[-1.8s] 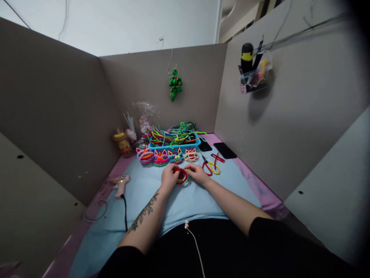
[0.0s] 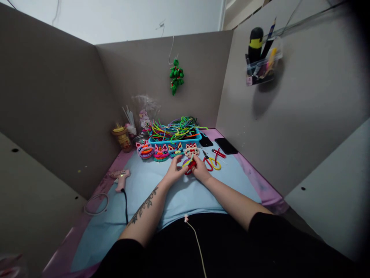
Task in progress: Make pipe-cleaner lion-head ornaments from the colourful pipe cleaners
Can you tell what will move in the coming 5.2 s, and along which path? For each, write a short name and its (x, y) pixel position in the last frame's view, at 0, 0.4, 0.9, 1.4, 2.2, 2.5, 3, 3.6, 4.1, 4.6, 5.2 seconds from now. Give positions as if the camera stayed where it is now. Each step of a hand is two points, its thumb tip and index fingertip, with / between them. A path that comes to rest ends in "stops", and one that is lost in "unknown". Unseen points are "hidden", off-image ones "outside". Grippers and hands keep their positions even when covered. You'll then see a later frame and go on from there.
red, yellow and purple coiled pipe-cleaner piece: (188, 165) (189, 167) (185, 164) (181, 161) (183, 163) (183, 163) (184, 164) (184, 166) (183, 167) (183, 165) (180, 164)
left hand: (188, 168)/(184, 157) (190, 172)/(185, 157) (188, 170)/(183, 155) (185, 167)/(177, 153) (186, 169)/(182, 157) (187, 170)/(183, 157) (188, 170)/(184, 158) (183, 162)/(183, 164) (181, 161)/(180, 166) (180, 159)/(177, 163) (175, 158)/(172, 163)
right hand: (191, 166)/(188, 160) (188, 168)/(186, 161) (192, 163)/(190, 155) (190, 164)/(189, 162) (189, 164)/(190, 161) (188, 165)/(190, 157) (188, 164)/(189, 156) (184, 169)/(186, 161) (183, 172)/(183, 162) (184, 169)/(186, 160) (183, 167)/(182, 165)

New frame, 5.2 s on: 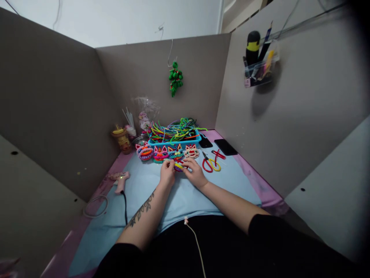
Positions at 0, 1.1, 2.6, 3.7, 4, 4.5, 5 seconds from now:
red, yellow and purple coiled pipe-cleaner piece: (180, 166) (180, 165) (186, 159) (179, 159) (178, 158) (180, 155) (176, 155)
left hand: (174, 159)/(172, 165) (174, 160)/(172, 165) (187, 169)/(179, 158) (182, 164)/(173, 153) (181, 163)/(174, 155) (183, 155)/(176, 149) (176, 156)/(171, 151)
right hand: (183, 169)/(181, 166) (187, 166)/(185, 161) (191, 159)/(190, 157) unknown

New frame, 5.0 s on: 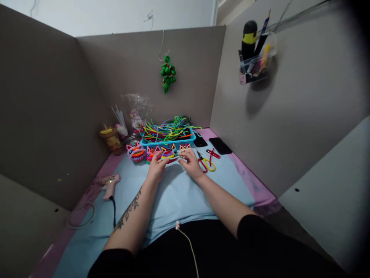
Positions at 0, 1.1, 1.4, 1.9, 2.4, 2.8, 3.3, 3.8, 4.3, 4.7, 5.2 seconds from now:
left hand: (169, 158)/(164, 152) (175, 162)/(172, 154) (173, 160)/(168, 152) (174, 161)/(170, 154) (173, 161)/(170, 157) (168, 158)/(165, 155) unknown
right hand: (180, 159)/(179, 155) (177, 161)/(177, 162) (179, 158)/(179, 160) (178, 160)/(178, 162) (176, 161)/(178, 163) (181, 160)/(180, 158) (182, 158)/(181, 159) (180, 158)/(181, 158) (181, 159)/(181, 160) (180, 158)/(180, 160) (178, 161)/(177, 162)

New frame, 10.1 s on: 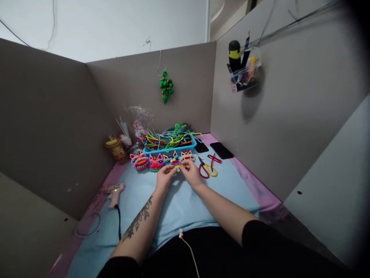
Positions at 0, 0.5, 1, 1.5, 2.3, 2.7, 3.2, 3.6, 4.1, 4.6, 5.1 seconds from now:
red, yellow and purple coiled pipe-cleaner piece: (176, 164) (178, 165) (176, 166) (174, 165) (179, 164) (176, 164) (176, 163) (176, 165) (177, 166) (178, 166) (178, 173)
left hand: (177, 169)/(174, 167) (177, 169)/(175, 166) (175, 168)/(173, 166) (170, 166)/(168, 164) (177, 169)/(174, 166) stops
right hand: (181, 166)/(182, 164) (180, 166)/(184, 165) (179, 169)/(178, 170) (188, 160)/(188, 163) (182, 164)/(181, 163) (178, 167)/(178, 166) (179, 167)/(180, 165) (184, 164)/(184, 164) (184, 163)/(187, 166) (184, 162)/(188, 166) (180, 167)/(183, 169)

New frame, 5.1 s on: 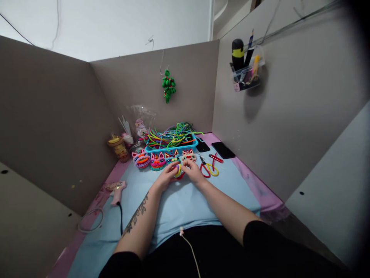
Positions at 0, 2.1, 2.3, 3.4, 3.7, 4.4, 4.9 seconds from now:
red, yellow and purple coiled pipe-cleaner piece: (179, 171) (175, 165) (175, 165) (177, 168) (179, 170) stops
right hand: (181, 166)/(184, 168) (180, 166)/(178, 165) (180, 165)/(178, 167) (180, 171)/(178, 164) (178, 176)/(176, 170) (179, 175)/(177, 173) (178, 177)/(176, 175)

